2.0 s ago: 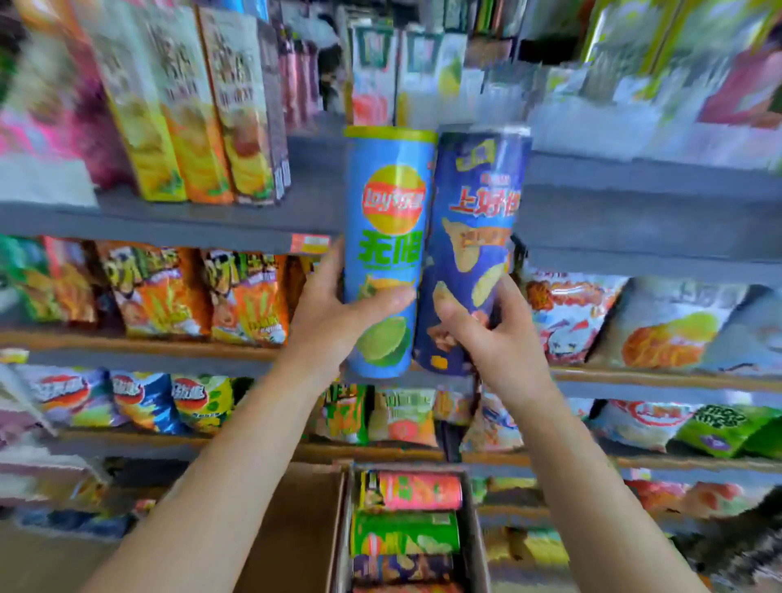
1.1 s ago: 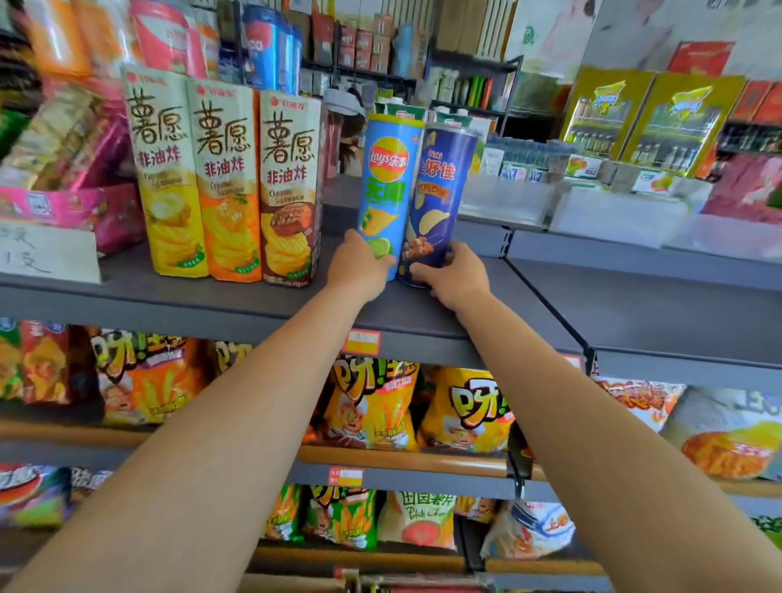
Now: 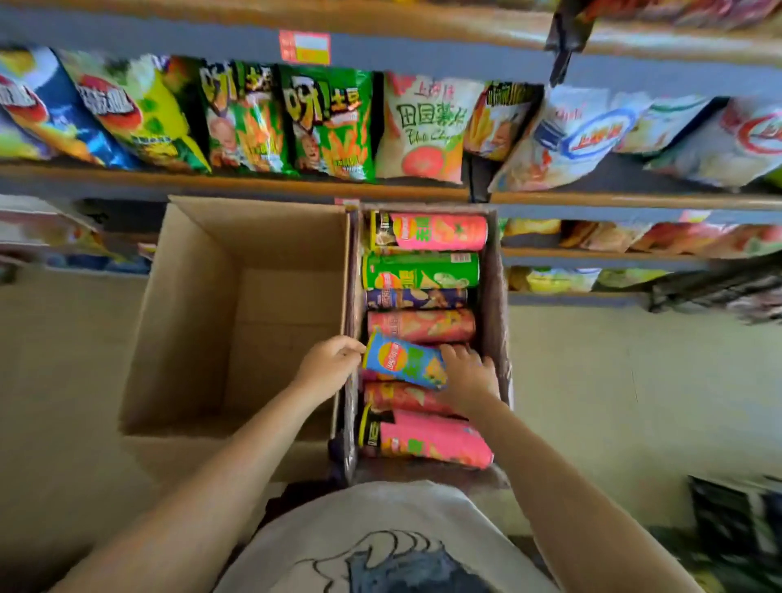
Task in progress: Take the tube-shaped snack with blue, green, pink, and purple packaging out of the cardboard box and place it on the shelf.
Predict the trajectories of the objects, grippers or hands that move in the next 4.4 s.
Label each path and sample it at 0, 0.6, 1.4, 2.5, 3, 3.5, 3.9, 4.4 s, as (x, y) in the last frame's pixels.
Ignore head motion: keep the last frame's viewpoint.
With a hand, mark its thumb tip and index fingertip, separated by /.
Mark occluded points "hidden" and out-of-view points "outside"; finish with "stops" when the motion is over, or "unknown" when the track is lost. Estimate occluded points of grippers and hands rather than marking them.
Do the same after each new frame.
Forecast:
light blue Lay's chip tube: (413, 363) (355, 331) (308, 247) hidden hidden hidden hidden hidden
green Lay's chip tube: (420, 270) (420, 270) (412, 237) hidden hidden hidden hidden hidden
pink Lay's chip tube: (426, 438) (426, 438) (426, 438) (426, 438) (426, 438) (426, 438) (436, 411) (356, 330)
left hand: (355, 357)/(366, 355) (380, 328)/(368, 323) (335, 253)/(324, 234) unknown
right hand: (425, 390)/(442, 352) (437, 314)/(434, 309) (397, 274)/(419, 244) outside outside (407, 411)/(419, 401) (407, 408)/(430, 391) (441, 325)/(442, 324)

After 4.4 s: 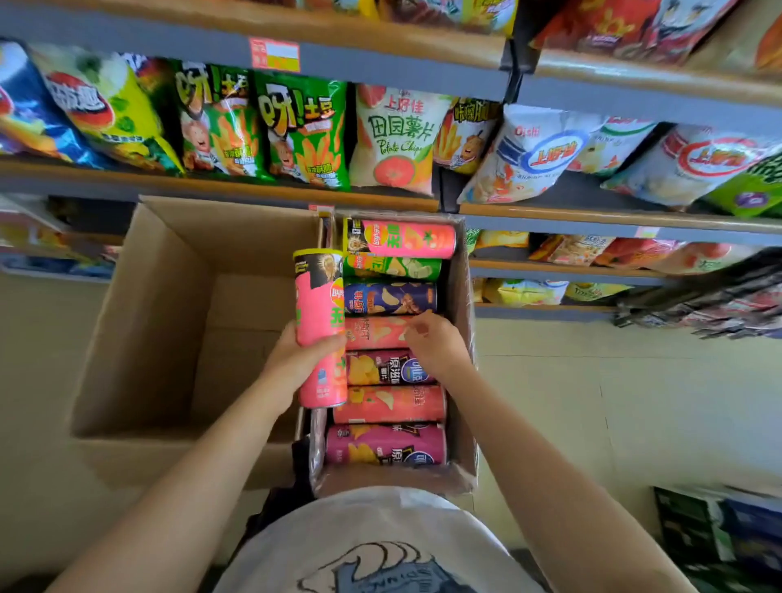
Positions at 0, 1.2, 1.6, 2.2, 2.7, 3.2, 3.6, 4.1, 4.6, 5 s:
pink Lay's chip tube: (321, 328) (314, 332) (314, 284) hidden hidden hidden hidden hidden hidden hidden
salmon-pink Oishi chip tube: (389, 333) (382, 336) (411, 285) hidden hidden hidden hidden hidden hidden hidden
pink Lay's chip tube: (398, 237) (398, 237) (398, 237) (398, 237) (398, 237) (398, 237) (398, 237) (398, 237) (396, 253) (354, 313)
left hand: (346, 343)/(325, 326) (337, 334)/(311, 329) (346, 290)/(333, 275) unknown
right hand: (409, 328)/(411, 328) (398, 351)/(404, 304) (401, 300)/(419, 288) unknown

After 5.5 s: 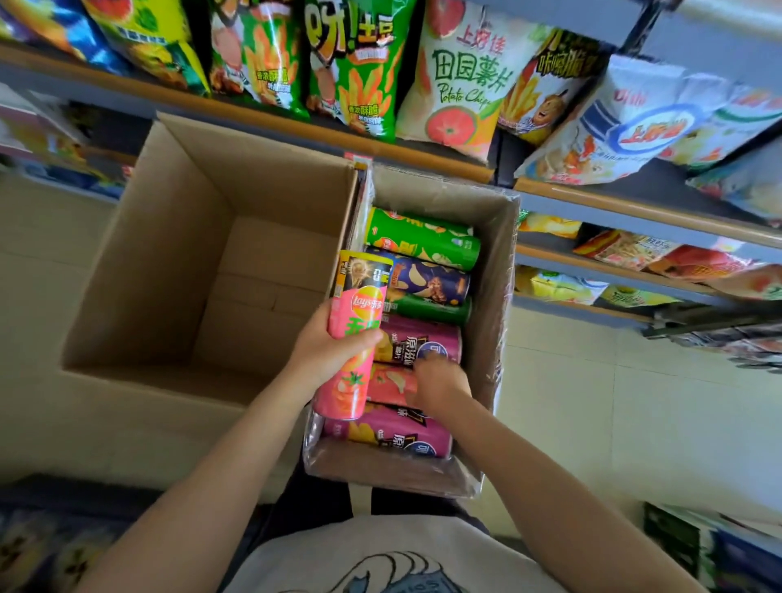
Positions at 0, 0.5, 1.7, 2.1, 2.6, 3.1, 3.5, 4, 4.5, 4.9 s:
purple Copico chip tube: (415, 344) (415, 344) (415, 344) (415, 344) (415, 344) (415, 344) (415, 344) (396, 351) (403, 354) (379, 350)
right hand: (405, 386)/(420, 369) (423, 416)/(424, 360) unknown

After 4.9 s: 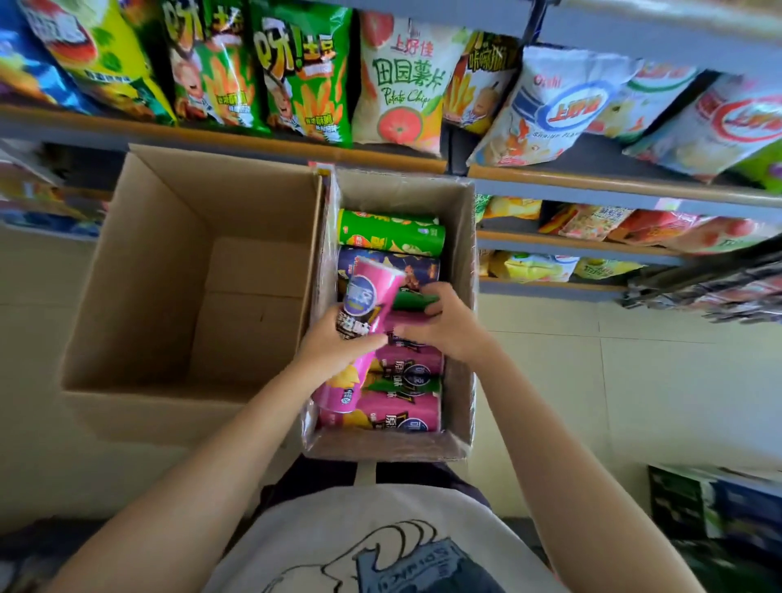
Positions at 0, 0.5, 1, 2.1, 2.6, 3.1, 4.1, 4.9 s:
purple Copico chip tube: (359, 334) (309, 322) (387, 267) hidden hidden hidden hidden hidden
purple Copico chip tube: (385, 411) (376, 395) (493, 295) hidden hidden hidden hidden hidden
left hand: (388, 340)/(366, 312) (332, 306)/(324, 305) (376, 204)/(411, 238) unknown
right hand: (394, 330)/(420, 291) (425, 407)/(424, 373) (538, 219)/(556, 136) unknown

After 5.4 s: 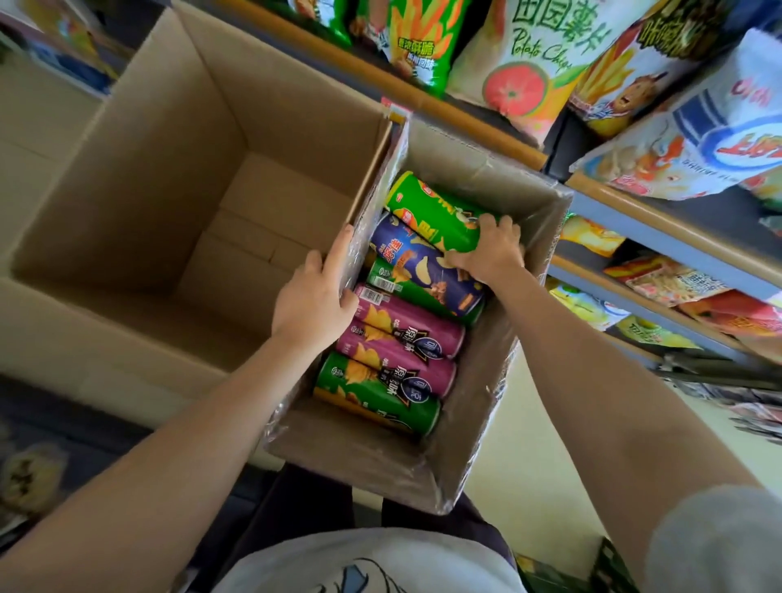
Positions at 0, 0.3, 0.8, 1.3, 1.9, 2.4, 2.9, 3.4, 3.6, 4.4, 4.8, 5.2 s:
green Lay's chip tube: (445, 220) (446, 251) (337, 288) (341, 229) hidden hidden hidden hidden hidden hidden hidden hidden
dark blue Oishi chip tube: (429, 265) (429, 265) (423, 264) (477, 189) hidden hidden hidden hidden hidden hidden hidden hidden
left hand: (349, 290)/(342, 228) (370, 287)/(340, 219) (366, 274)/(340, 251) (359, 210)/(348, 184) unknown
right hand: (446, 256)/(481, 223) (434, 271)/(461, 265) (417, 308)/(448, 292) (424, 292)/(468, 248) unknown

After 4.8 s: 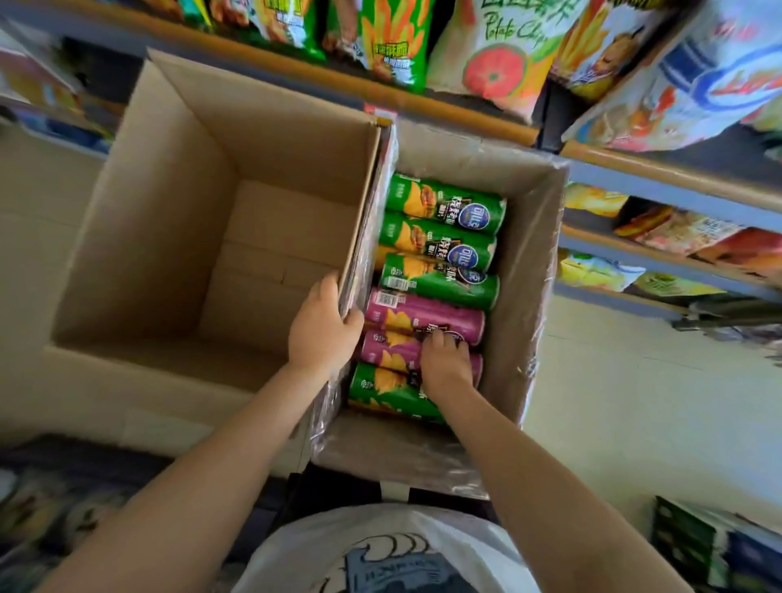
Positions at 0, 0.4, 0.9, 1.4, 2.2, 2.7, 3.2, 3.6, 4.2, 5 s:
purple Copico chip tube: (415, 356) (421, 366) (387, 328) (366, 299) hidden hidden hidden hidden hidden hidden
left hand: (354, 304)/(333, 272) (399, 353)/(403, 282) (414, 318)/(381, 290) (382, 288)/(352, 277) unknown
right hand: (434, 368)/(432, 337) (412, 390)/(432, 338) (519, 252)/(493, 261) (444, 294)/(437, 318) unknown

